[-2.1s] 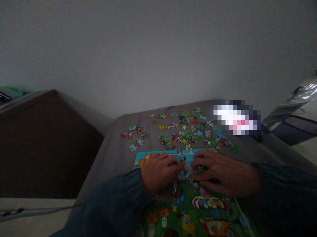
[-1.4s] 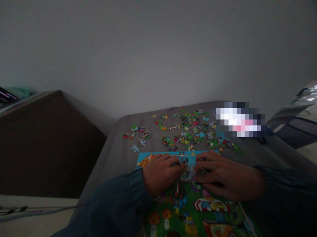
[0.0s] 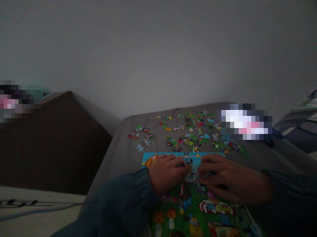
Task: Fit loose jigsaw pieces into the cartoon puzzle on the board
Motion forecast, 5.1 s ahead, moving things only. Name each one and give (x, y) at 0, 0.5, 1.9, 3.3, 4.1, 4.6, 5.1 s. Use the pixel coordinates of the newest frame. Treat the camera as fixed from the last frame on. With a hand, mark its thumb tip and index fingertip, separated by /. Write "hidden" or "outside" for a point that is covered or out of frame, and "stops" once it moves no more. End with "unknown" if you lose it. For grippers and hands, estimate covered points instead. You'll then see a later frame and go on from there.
pale blue-gray jigsaw piece: (147, 142) (147, 142) (148, 141) (191, 175) stops
left hand: (185, 173)/(187, 171) (185, 173)/(187, 171) (154, 141)/(155, 137) (187, 178)/(182, 175) (188, 182)/(190, 181) (189, 179)/(191, 178) (190, 180)/(190, 181)
right hand: (209, 189)/(201, 189) (208, 187)/(201, 189) (210, 164)/(200, 163) (206, 171)/(197, 171) (209, 191)/(200, 181) stops

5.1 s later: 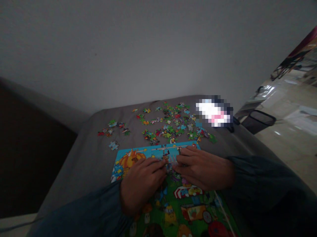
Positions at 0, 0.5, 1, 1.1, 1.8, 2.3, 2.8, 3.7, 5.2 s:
left hand: (165, 174)/(167, 174) (165, 173)/(168, 172) (166, 171)/(167, 169) (163, 169)/(167, 167) (160, 167)/(163, 164) (159, 168)/(164, 166) (160, 168)/(164, 165) (162, 172)/(168, 166) (161, 174)/(168, 167)
right hand: (182, 179)/(177, 170) (181, 175)/(177, 173) (181, 173)/(176, 171) (183, 166)/(178, 165) (191, 180)/(192, 172) (193, 181)/(194, 173) (194, 180)/(195, 173) (195, 180)/(195, 174) (194, 181)/(196, 176)

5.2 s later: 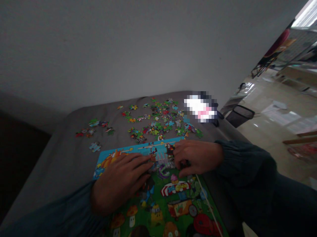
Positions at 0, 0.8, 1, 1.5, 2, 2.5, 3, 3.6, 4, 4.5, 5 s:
left hand: (147, 174)/(155, 166) (147, 174)/(155, 165) (148, 173)/(155, 166) (149, 172)/(156, 164) (149, 172)/(156, 165) (143, 168)/(147, 159) (147, 171)/(155, 163) (146, 172)/(154, 167) (146, 171)/(156, 163) (143, 168)/(151, 159) (141, 168)/(147, 159)
right hand: (181, 178)/(182, 172) (177, 176)/(178, 169) (177, 177)/(179, 170) (177, 176)/(179, 169) (177, 177)/(180, 170) (178, 134)/(175, 134) (176, 130)/(172, 129) (176, 131)/(172, 131) (177, 130)/(173, 131) (194, 112)/(187, 110) (180, 125)/(174, 118)

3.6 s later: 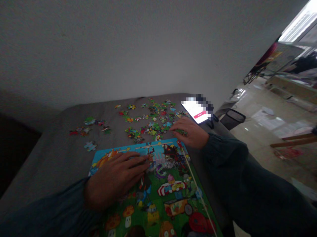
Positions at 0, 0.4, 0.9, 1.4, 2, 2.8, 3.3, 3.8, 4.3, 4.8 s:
gray patterned jigsaw piece: hidden hidden hidden hidden hidden (170, 118) (165, 118) (148, 160) (155, 170) (161, 174)
left hand: (144, 172)/(151, 167) (143, 171)/(154, 163) (141, 168)/(148, 159) (139, 168)/(145, 159) (140, 169)/(148, 160) (142, 170)/(151, 160) (144, 163)/(149, 156) (147, 166)/(143, 181) (155, 179)/(151, 182) (162, 179)/(159, 179)
right hand: (174, 132)/(170, 132) (175, 131)/(170, 131) (192, 114)/(185, 111) (178, 126)/(172, 119) (176, 126)/(170, 121) (168, 119)/(167, 117) (168, 123)/(164, 121) (162, 159)/(154, 158) (164, 146)/(156, 146) (167, 145)/(157, 146)

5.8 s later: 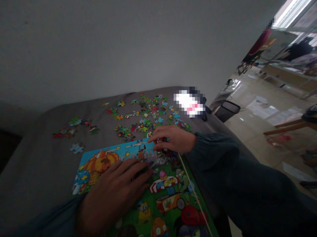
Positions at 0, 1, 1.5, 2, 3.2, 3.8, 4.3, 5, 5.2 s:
right hand: (153, 150)/(147, 144) (163, 159)/(158, 152) (161, 161)/(156, 153) (162, 157)/(158, 152) (162, 163)/(157, 160) (159, 163)/(155, 164) (158, 165)/(156, 163) (158, 165)/(157, 167) (159, 164)/(156, 167)

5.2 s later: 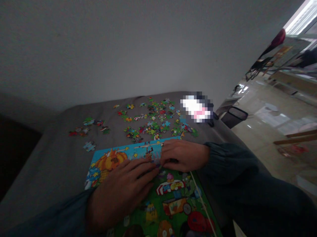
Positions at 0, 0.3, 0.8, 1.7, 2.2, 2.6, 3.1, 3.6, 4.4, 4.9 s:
yellow and white jigsaw piece: (157, 137) (157, 137) (157, 137) (157, 137) (157, 137) (157, 137) (157, 137) (156, 136) (159, 181) (155, 182)
left hand: (152, 180)/(160, 172) (129, 143)/(133, 135) (137, 138)/(137, 138) (155, 192)/(165, 178) (154, 192)/(165, 180) (156, 193)/(166, 181) (155, 193)/(164, 181) (155, 191)/(165, 182) (149, 187)/(159, 184) (148, 188)/(159, 178)
right hand: (166, 166)/(163, 168) (162, 150)/(159, 152) (166, 136)/(163, 137) (174, 160)/(171, 159) (172, 161)/(170, 160) (170, 163)/(169, 155) (168, 133)/(158, 131) (157, 137)/(155, 134) (162, 192)/(161, 189) (157, 190)/(157, 181)

